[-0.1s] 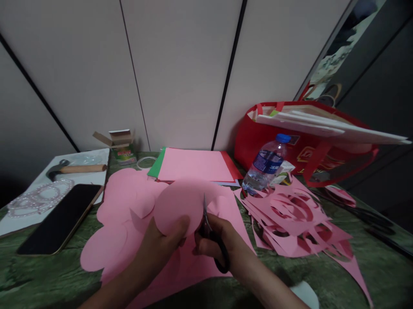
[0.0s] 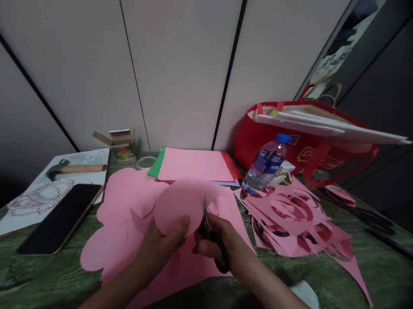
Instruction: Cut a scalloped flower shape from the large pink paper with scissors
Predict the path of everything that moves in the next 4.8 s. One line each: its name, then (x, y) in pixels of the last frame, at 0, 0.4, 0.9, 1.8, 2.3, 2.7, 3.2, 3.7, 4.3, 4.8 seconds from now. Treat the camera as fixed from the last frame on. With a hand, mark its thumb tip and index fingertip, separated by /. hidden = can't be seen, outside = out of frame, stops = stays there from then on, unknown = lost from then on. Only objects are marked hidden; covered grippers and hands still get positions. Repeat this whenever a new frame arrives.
left hand: (189, 217)/(183, 239) (189, 217)/(183, 237) (189, 216)/(181, 241) (185, 211)/(177, 239) (187, 209)/(186, 237) (193, 218)/(184, 257) (192, 218)/(184, 256) (192, 218)/(184, 248) (191, 218)/(183, 245) (188, 217)/(179, 244)

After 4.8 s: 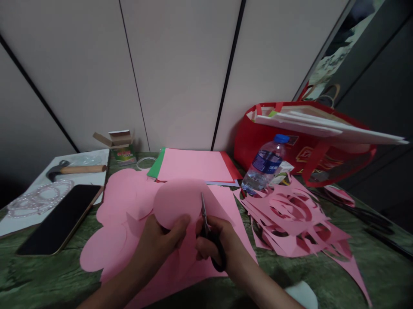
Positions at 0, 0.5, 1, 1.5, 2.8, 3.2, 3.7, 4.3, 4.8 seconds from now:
left hand: (187, 217)/(178, 244) (188, 214)/(176, 243) (189, 220)/(179, 246) (189, 220)/(179, 249) (191, 217)/(184, 253) (191, 216)/(183, 254) (192, 217)/(186, 253) stops
right hand: (190, 243)/(198, 236) (191, 241)/(198, 238) (188, 246)/(195, 234) (189, 244)/(197, 236) (186, 252)/(195, 237) (186, 258)/(197, 240) (187, 255)/(198, 239) (186, 257)/(197, 239) (186, 253)/(199, 240)

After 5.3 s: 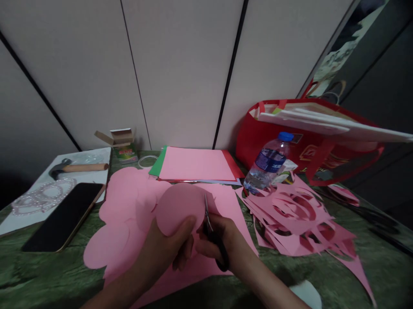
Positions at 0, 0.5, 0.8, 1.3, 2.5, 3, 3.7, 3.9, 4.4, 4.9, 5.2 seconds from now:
left hand: (195, 218)/(194, 251) (192, 216)/(187, 250) (190, 216)/(180, 251) (189, 214)/(178, 252) (195, 218)/(183, 252) (193, 218)/(183, 248) (190, 216)/(178, 242) (190, 213)/(175, 244) (189, 211)/(175, 245) (192, 216)/(180, 252) (191, 215)/(178, 251)
right hand: (191, 250)/(202, 238) (191, 250)/(201, 238) (190, 251)/(200, 237) (190, 245)/(201, 240) (191, 248)/(203, 238) (191, 250)/(200, 236) (190, 245)/(201, 236) (191, 242)/(202, 237) (195, 241)/(202, 238) stops

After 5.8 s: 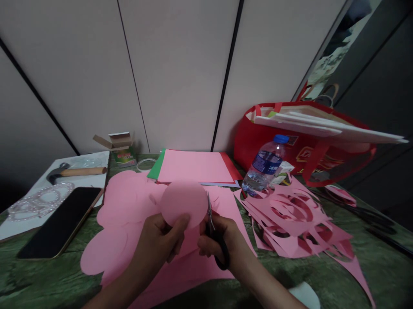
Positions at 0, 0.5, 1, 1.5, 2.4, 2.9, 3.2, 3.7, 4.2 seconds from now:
pink paper circle: (185, 204) (185, 201) (196, 211) (195, 213) (186, 210) (183, 204) stops
black-handled scissors: (212, 227) (219, 222) (242, 210) (235, 210) (219, 221) (211, 229) stops
left hand: (189, 214)/(178, 252) (187, 212)/(182, 246) (197, 222)/(183, 252) (196, 223)/(180, 247) (191, 213)/(193, 245) (189, 212)/(182, 241) (188, 214)/(182, 248) stops
right hand: (193, 238)/(202, 235) (201, 228)/(209, 229) (221, 208)/(226, 209) (217, 207)/(221, 205) (199, 226)/(205, 226) (192, 241)/(198, 232) (192, 242)/(201, 235) (190, 245)/(200, 236) (191, 245)/(201, 237)

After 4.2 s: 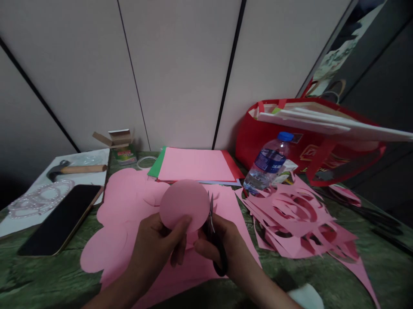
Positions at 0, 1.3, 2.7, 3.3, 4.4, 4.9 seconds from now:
black-handled scissors: (212, 230) (227, 218) (210, 230) (229, 218) (208, 232) (209, 232)
right hand: (191, 246)/(202, 237) (204, 220)/(211, 216) (189, 246)/(198, 240) (207, 220)/(213, 213) (188, 253)/(195, 239) (189, 245)/(197, 241)

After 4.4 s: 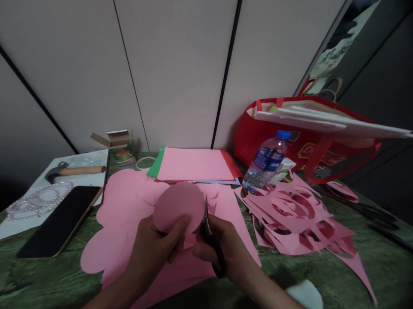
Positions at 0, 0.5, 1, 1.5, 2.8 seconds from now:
black-handled scissors: (208, 231) (208, 231) (209, 230) (225, 218) (209, 230)
left hand: (188, 216)/(178, 254) (187, 215)/(177, 255) (187, 214)/(173, 251) (190, 215)/(176, 251) (189, 218)/(171, 248)
right hand: (188, 251)/(195, 238) (189, 244)/(197, 240) (189, 243)/(197, 243) (203, 219)/(209, 218) (190, 250)/(200, 242)

